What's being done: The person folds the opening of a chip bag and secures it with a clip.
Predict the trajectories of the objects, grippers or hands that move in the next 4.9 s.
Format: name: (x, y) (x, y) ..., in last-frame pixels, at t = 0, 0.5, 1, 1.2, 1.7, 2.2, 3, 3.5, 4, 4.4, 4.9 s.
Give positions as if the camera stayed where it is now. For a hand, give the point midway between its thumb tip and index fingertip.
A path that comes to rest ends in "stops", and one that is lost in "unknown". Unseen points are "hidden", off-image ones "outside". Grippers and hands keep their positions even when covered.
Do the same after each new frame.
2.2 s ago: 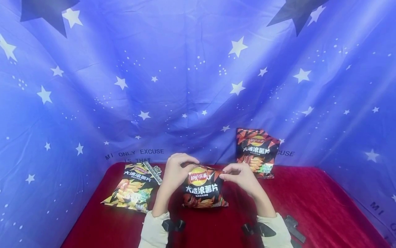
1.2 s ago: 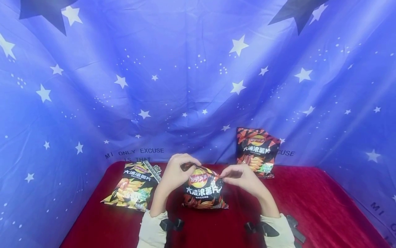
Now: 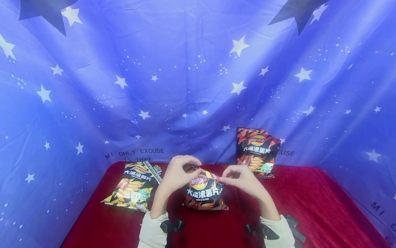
right hand: (226, 180) (224, 180) (225, 177) (225, 176) (224, 175) (225, 176) (225, 176) (232, 170) (255, 183) (283, 204) (290, 217)

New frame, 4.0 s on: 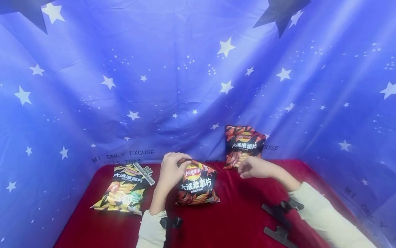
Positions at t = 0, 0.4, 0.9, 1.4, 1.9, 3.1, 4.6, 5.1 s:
black bag clip: (276, 214) (276, 214) (276, 214) (276, 215) (274, 212) (249, 168) (225, 157) (221, 159)
right hand: (245, 177) (270, 194) (277, 206) (282, 209) (283, 207) (255, 167) (236, 156) (231, 157)

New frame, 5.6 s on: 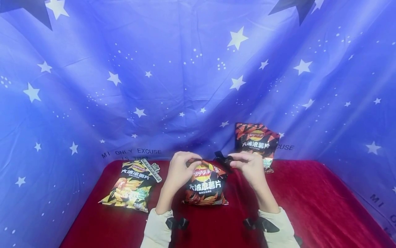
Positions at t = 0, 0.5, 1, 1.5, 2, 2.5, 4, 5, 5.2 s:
black bag clip: (223, 161) (220, 164) (217, 165) (216, 165) (214, 165) stops
left hand: (207, 161) (207, 161) (208, 162) (209, 162) (209, 162) (208, 162) (209, 162) (206, 162) (197, 156)
right hand: (235, 159) (231, 161) (228, 162) (226, 162) (224, 162) (224, 163) (221, 164) (222, 165) (223, 170)

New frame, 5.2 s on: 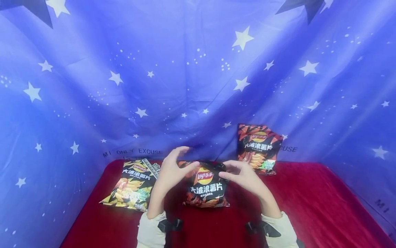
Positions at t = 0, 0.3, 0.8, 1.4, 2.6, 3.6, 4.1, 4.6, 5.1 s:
red and black Lay's chip bag: (206, 185) (205, 183) (207, 181) (207, 181) (196, 161) (192, 158) (181, 150) (178, 153) (178, 158)
black bag clip: (215, 167) (216, 165) (218, 165) (219, 165) (208, 145) (204, 143) (191, 133) (187, 135) (187, 141)
left hand: (199, 157) (196, 168) (200, 173) (202, 173) (187, 152) (181, 148) (167, 143) (166, 145) (167, 150)
right hand: (225, 172) (228, 175) (231, 178) (233, 179) (224, 157) (220, 154) (207, 144) (202, 145) (201, 151)

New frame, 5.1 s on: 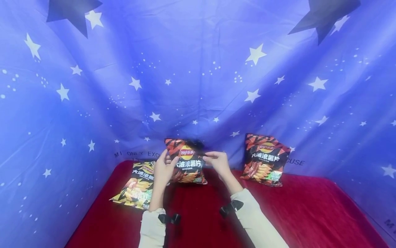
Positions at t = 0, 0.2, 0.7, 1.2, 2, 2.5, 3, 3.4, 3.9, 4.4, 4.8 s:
left hand: (177, 153) (178, 153) (180, 152) (182, 154) (184, 156) (184, 155) (192, 144) (211, 133) (232, 146) (244, 164) (249, 166)
right hand: (209, 156) (210, 157) (211, 155) (212, 156) (213, 158) (214, 156) (227, 144) (266, 128) (310, 141) (298, 163) (292, 167)

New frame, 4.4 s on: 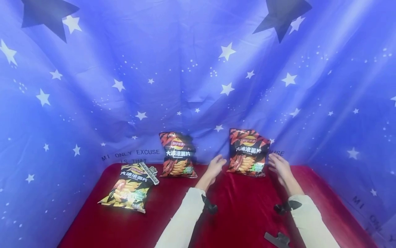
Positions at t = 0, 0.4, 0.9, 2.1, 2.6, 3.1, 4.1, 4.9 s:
red and black Lay's chip bag: (248, 152) (248, 152) (249, 152) (227, 137) (211, 152) (204, 171) (202, 181) (201, 180)
left hand: (229, 157) (233, 160) (237, 160) (212, 144) (197, 161) (189, 179) (185, 187) (186, 174)
right hand: (277, 154) (272, 158) (270, 158) (251, 140) (233, 152) (227, 171) (224, 183) (226, 174)

